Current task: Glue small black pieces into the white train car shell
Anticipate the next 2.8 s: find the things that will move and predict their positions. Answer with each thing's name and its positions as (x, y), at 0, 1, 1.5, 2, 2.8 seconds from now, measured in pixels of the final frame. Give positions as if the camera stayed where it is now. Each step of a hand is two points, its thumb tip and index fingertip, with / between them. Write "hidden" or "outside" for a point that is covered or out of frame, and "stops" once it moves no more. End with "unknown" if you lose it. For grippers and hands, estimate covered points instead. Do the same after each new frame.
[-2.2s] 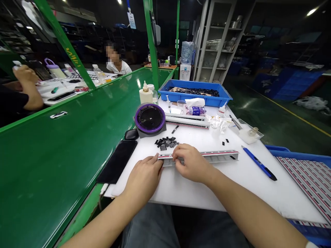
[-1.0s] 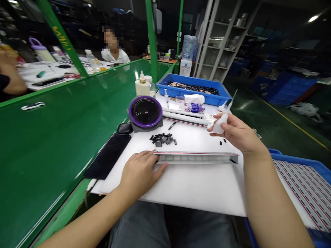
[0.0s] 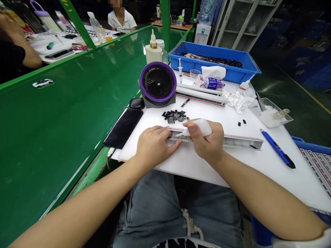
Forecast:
white glue squeeze bottle with long nozzle: (200, 128) (194, 126) (195, 125) (195, 125) (223, 115)
right hand: (187, 125)/(184, 130) (184, 123)/(182, 131) (185, 122)/(184, 131) (185, 121)/(187, 133) (222, 105)/(207, 115)

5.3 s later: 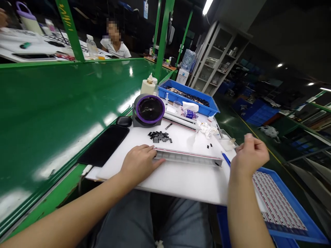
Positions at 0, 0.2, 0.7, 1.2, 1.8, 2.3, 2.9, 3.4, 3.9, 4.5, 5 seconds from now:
white train car shell with red stripe: (188, 156) (186, 157) (188, 156) (186, 155) (184, 154) (188, 155) (184, 154) (185, 154) (179, 127) (168, 154) (164, 151)
thin metal needle applicator: (235, 146) (186, 150) (163, 153) (208, 147) (239, 143) hidden hidden hidden hidden hidden hidden
right hand: (220, 134)/(218, 138) (189, 143)/(188, 147) (169, 149)/(167, 153) (254, 131)/(251, 133) (250, 128)/(247, 131) (218, 151)/(219, 144) (204, 164)/(205, 155) (204, 164)/(206, 156) (206, 163)/(205, 155) (212, 144)/(208, 141) (211, 146)/(207, 145)

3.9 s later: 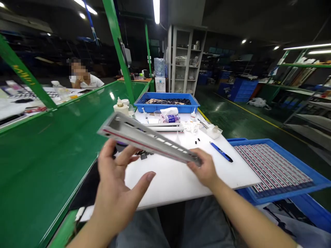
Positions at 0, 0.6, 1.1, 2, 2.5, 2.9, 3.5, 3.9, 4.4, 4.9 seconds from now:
white train car shell with red stripe: (153, 140) (154, 167) (149, 166) (146, 166) (148, 165) (145, 166) (144, 166) (146, 163) (145, 164) (143, 165)
white glue squeeze bottle with long nozzle: (178, 139) (178, 139) (178, 139) (178, 139) (178, 139) (178, 139) (190, 132) (201, 125) (197, 137) (193, 139)
small black plastic piece: (196, 143) hidden hidden (183, 154) (181, 153) stops
right hand: (186, 163)/(185, 155) (198, 140)/(194, 138) (198, 142)/(196, 141) (186, 155)/(184, 157) (186, 153)/(183, 154) (190, 137)/(188, 136) (189, 131)/(184, 123) (202, 123)/(198, 125) (191, 133)/(191, 141) (187, 136)/(188, 144)

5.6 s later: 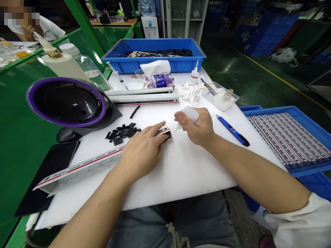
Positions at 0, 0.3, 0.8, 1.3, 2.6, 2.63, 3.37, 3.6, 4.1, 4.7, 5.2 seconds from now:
white glue squeeze bottle with long nozzle: (187, 116) (188, 116) (190, 116) (189, 116) (177, 109) (177, 110) (176, 112) stops
thin metal needle applicator: hidden hidden hidden hidden hidden hidden hidden hidden (191, 114) (169, 129) (172, 129)
right hand: (175, 113)/(182, 126) (175, 113)/(183, 128) (176, 114)/(187, 129) (175, 114)/(187, 129) (177, 112)/(176, 105) (177, 114)/(176, 107) (240, 75)/(246, 72) (236, 80)/(235, 84) (206, 96)/(210, 104) (171, 125)/(176, 132) (176, 124)/(182, 128)

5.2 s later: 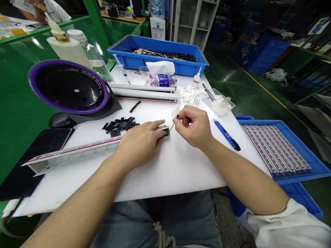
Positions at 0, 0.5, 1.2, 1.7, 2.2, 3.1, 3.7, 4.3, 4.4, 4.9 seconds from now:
white train car shell with red stripe: (99, 148) (99, 148) (99, 149) (105, 143) (109, 141) (153, 142) (156, 141) (145, 151) (143, 155) (147, 148)
thin metal needle applicator: (172, 125) (175, 125) (231, 99) hidden hidden hidden hidden hidden hidden hidden
left hand: (160, 138)/(167, 134) (160, 138)/(167, 134) (162, 138)/(167, 135) (163, 134)/(166, 131) (168, 133)/(166, 131) (195, 144)/(195, 136) (99, 171)/(94, 143) (110, 167)/(109, 149) (109, 170)/(109, 152) (102, 170)/(113, 160)
right hand: (177, 121)/(182, 126) (186, 116)/(192, 121) (239, 90)/(238, 91) (185, 113)/(181, 117) (213, 109)/(205, 105) (199, 116)/(199, 113) (204, 107)/(203, 107) (104, 170)/(102, 171) (107, 168)/(102, 170) (176, 114)/(176, 104)

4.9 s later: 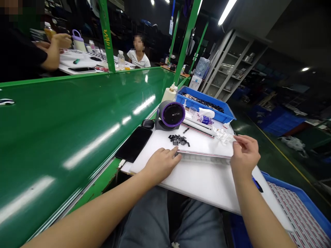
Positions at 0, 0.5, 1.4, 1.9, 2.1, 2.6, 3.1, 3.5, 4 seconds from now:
white glue squeeze bottle with long nozzle: (214, 143) (210, 142) (201, 141) (207, 136) (210, 133) (197, 139) (195, 141) (193, 144) (191, 144)
left hand: (171, 160)/(177, 158) (172, 157)/(174, 159) (179, 157)/(173, 156) (179, 155)/(174, 152) (179, 154)/(175, 149) (179, 153)/(175, 149) (179, 153)/(176, 149) (180, 154)/(175, 151) (181, 154)/(175, 152)

